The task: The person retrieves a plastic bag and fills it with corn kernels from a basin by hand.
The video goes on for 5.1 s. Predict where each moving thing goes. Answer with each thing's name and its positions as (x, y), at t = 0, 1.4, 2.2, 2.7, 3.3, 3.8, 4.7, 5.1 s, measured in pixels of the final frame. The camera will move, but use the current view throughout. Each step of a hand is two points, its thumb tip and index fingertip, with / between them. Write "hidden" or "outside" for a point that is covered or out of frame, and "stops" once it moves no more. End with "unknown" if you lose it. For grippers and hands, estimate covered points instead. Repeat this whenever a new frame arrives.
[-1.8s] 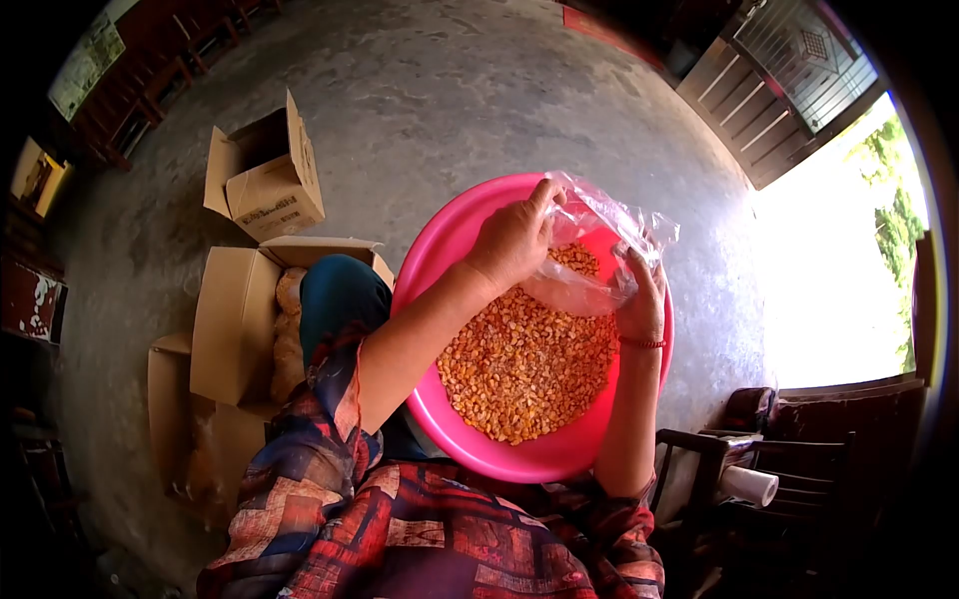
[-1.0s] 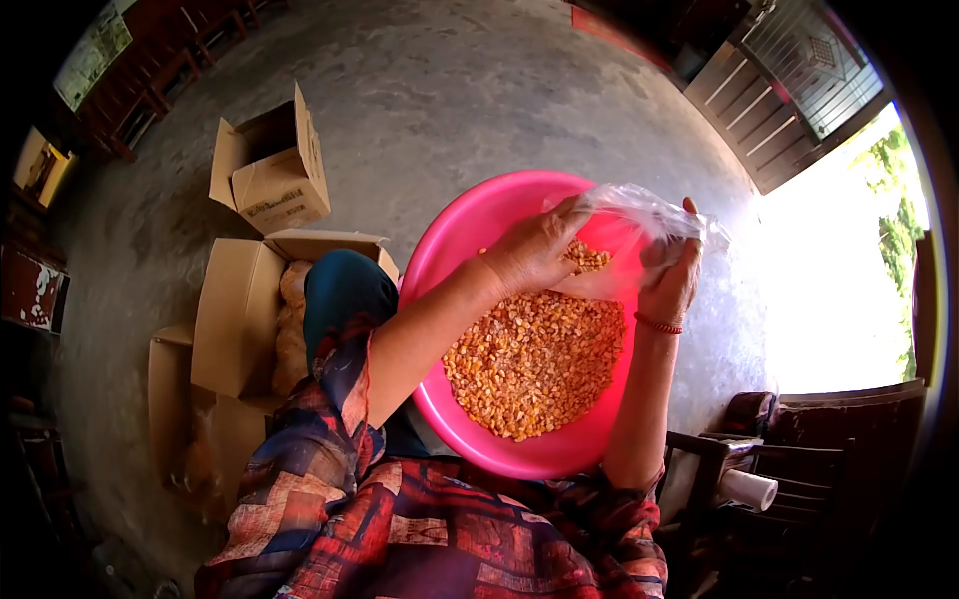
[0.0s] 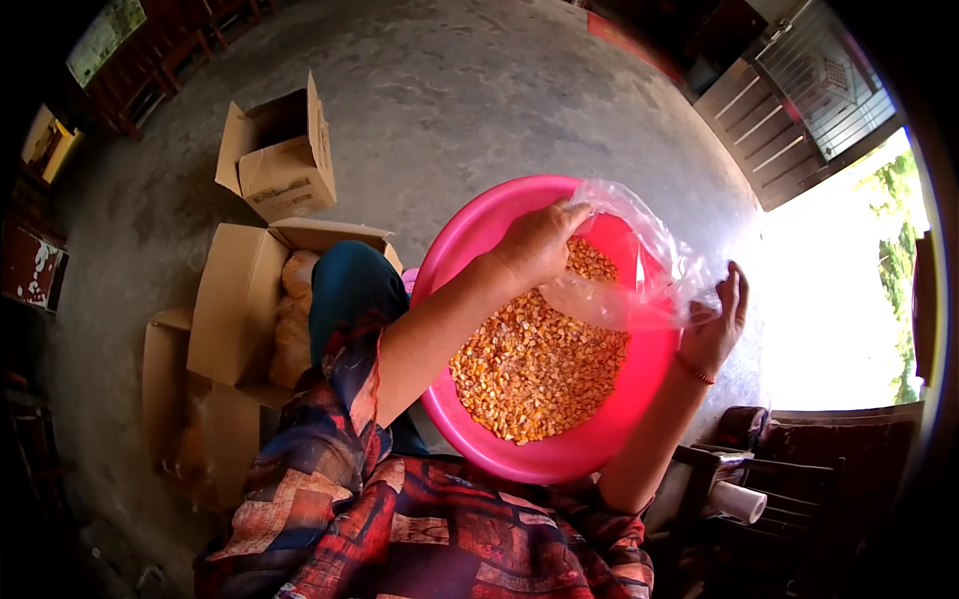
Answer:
clear plastic bag: (622, 262) (623, 271) (625, 275) (626, 275) (608, 263) (599, 272) (616, 282) (621, 279)
left hand: (560, 235)/(590, 204) (574, 255)/(597, 234) (582, 240)/(594, 222) (572, 245)/(590, 230) (562, 254)/(588, 240) (569, 272)/(582, 255) (569, 261)/(588, 237) (571, 263)/(591, 235)
right hand: (725, 279)/(726, 266) (713, 280)/(711, 269) (486, 288)/(487, 257) (467, 370)/(465, 363) (651, 250)/(637, 251) (655, 254)/(638, 238) (497, 321)/(500, 309) (456, 382)/(450, 366)

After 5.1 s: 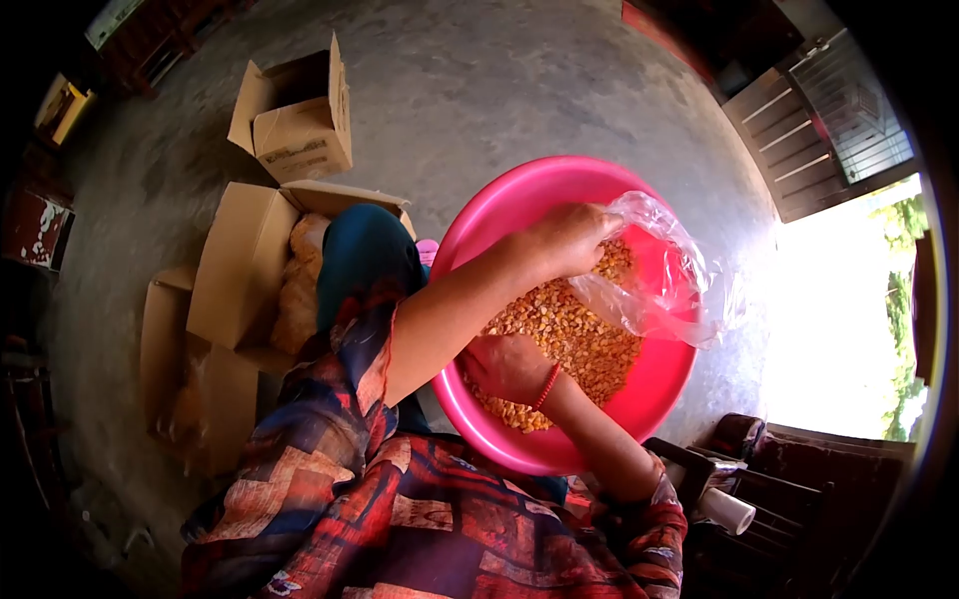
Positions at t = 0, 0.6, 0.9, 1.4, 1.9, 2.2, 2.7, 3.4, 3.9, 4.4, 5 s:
clear plastic bag: (647, 273) (650, 271) (655, 266) (628, 262) (659, 265) (649, 276) (651, 278) (647, 276) (655, 252) (623, 268) (640, 276)
left hand: (598, 250)/(620, 223) (600, 240)/(619, 229) (589, 236)/(618, 222) (593, 262)/(612, 243) (590, 256)/(627, 225) (591, 254)/(621, 220) (598, 256)/(619, 222) (595, 253)/(617, 227) (581, 255)/(611, 234) (579, 266)/(601, 244) (583, 260)/(602, 242)
right hand: (467, 363)/(461, 346) (489, 346)/(483, 351) (583, 284)/(569, 303) (676, 253)/(662, 237) (628, 271)/(613, 266) (523, 330)/(517, 310) (466, 374)/(469, 358) (501, 351)/(501, 368) (657, 254)/(642, 257) (667, 251)/(650, 232) (516, 334)/(517, 326)

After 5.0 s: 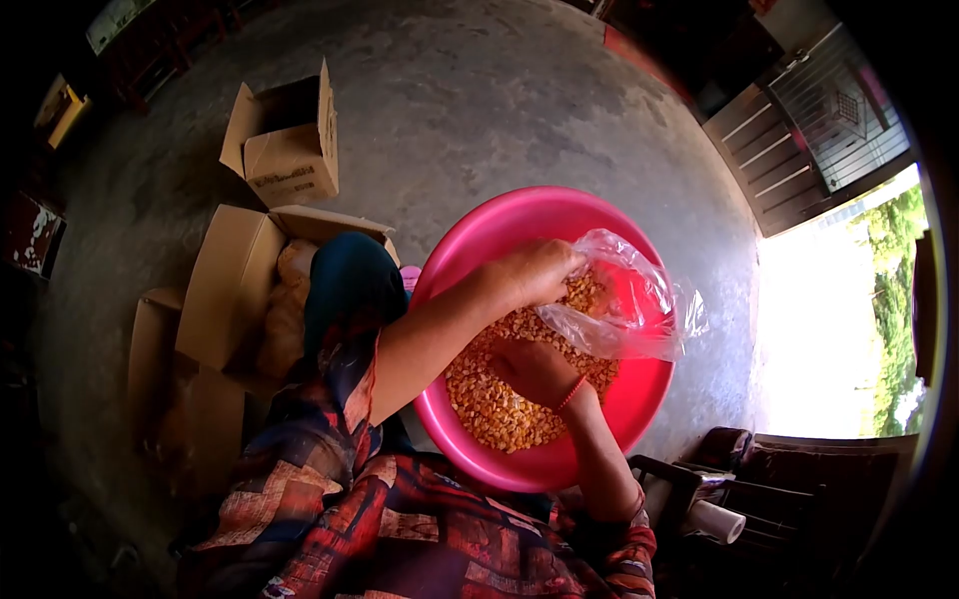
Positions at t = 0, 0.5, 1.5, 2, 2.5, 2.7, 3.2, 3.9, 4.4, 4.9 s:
left hand: (559, 286)/(578, 269) (560, 288)/(575, 270) (552, 286)/(572, 273) (551, 278)/(574, 267) (558, 283)/(575, 262) (559, 283)/(575, 262) (557, 285)/(576, 263) (558, 262)/(578, 249) (557, 290)/(572, 270) (554, 280)/(573, 258)
right hand: (496, 358)/(497, 351) (468, 419)/(457, 400) (648, 271)/(635, 274) (591, 306)/(575, 319) (474, 379)/(462, 354) (461, 407)/(447, 384) (471, 428)/(464, 420) (595, 289)/(582, 299) (651, 275)/(635, 261) (524, 355)/(513, 358)

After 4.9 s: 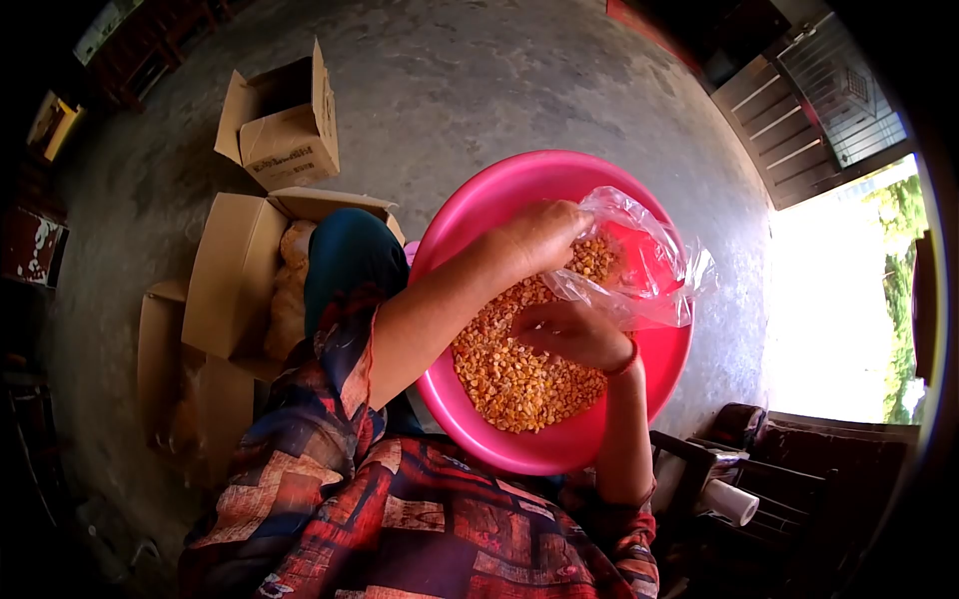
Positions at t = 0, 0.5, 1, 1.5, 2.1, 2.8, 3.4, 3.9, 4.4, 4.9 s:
left hand: (563, 250)/(583, 226) (566, 250)/(582, 228) (567, 251)/(581, 231) (578, 214)/(602, 189) (574, 235)/(598, 213) (570, 255)/(587, 238) (572, 252)/(592, 232) stops
right hand: (533, 330)/(522, 333) (486, 386)/(487, 376) (486, 417)/(476, 407) (488, 375)/(489, 378) (579, 285)/(566, 300) (668, 254)/(643, 227) (513, 330)/(505, 310) (465, 364)/(454, 347) (479, 406)/(478, 394) (504, 347)/(495, 359)

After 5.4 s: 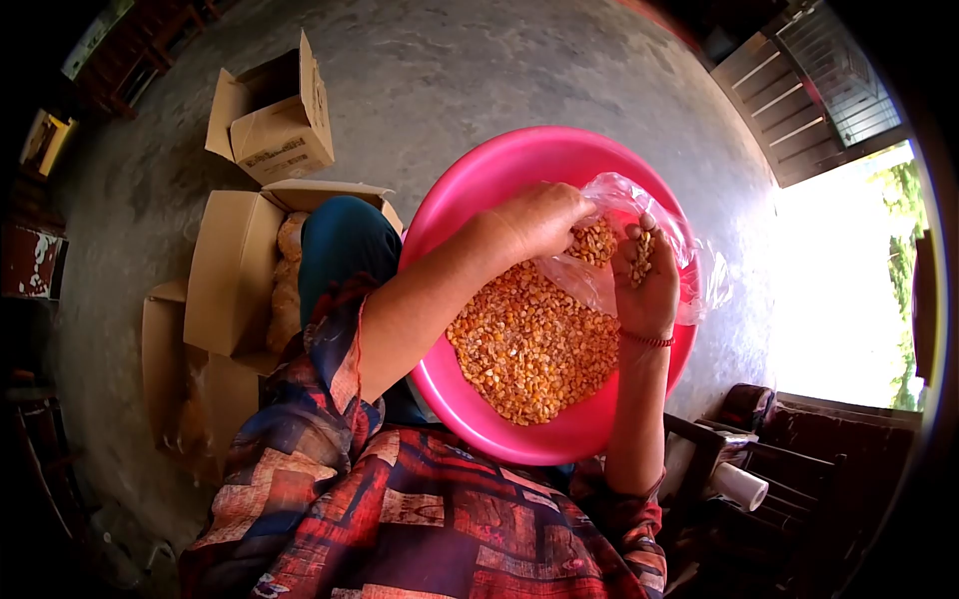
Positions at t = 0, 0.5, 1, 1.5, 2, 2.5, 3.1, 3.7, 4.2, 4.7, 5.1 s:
clear plastic bag: (614, 249) (606, 249) (627, 246) (625, 245) (628, 249) (639, 243) (621, 229) (622, 225) (629, 227) (654, 235) (656, 247)
left hand: (563, 234)/(583, 218) (560, 234)/(580, 220) (569, 211)/(592, 188) (565, 219)/(588, 197) (571, 223)/(597, 202) (566, 227)/(594, 203) (576, 175)/(598, 155) (578, 183)/(588, 157) (590, 185)/(607, 172) (601, 165)/(628, 165) (619, 246)/(637, 253)
right hand: (660, 231)/(643, 216) (652, 230)/(637, 197) (520, 318)/(513, 312) (497, 387)/(501, 373) (493, 359)/(491, 356) (623, 241)/(604, 229) (624, 263)/(628, 234) (632, 272)/(621, 261) (652, 255)/(678, 217) (677, 253)/(682, 250) (599, 273)/(629, 239)

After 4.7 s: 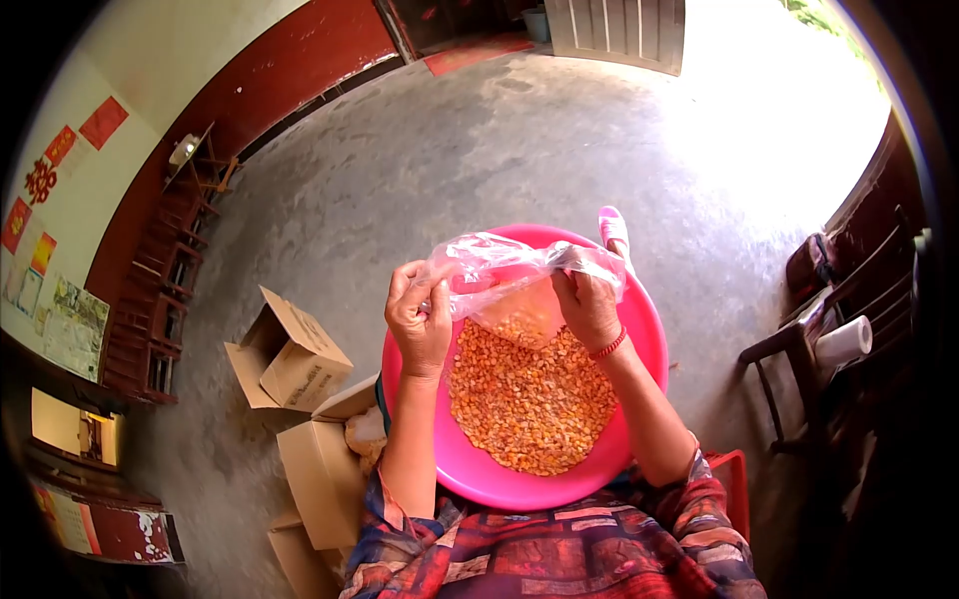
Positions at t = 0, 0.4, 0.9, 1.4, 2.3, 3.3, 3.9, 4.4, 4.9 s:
clear plastic bag: (518, 285) (523, 293) (512, 293) (515, 286) (535, 305) (557, 272) (491, 356) (459, 290) (457, 281)
left hand: (443, 281)/(452, 268) (475, 328)/(494, 320) (448, 289)/(443, 258) (500, 309)/(482, 267) (532, 347)/(529, 314) (534, 361)/(503, 275) (478, 341)/(487, 320) (494, 285)/(511, 296) (474, 282)/(484, 296)
right hand: (556, 273)/(556, 268) (514, 338)/(509, 302) (519, 312)/(520, 284) (514, 326)/(509, 313) (519, 333)/(511, 321) (564, 276)/(542, 284) (496, 348)/(489, 323) (532, 296)/(501, 293) (505, 340)/(491, 317)

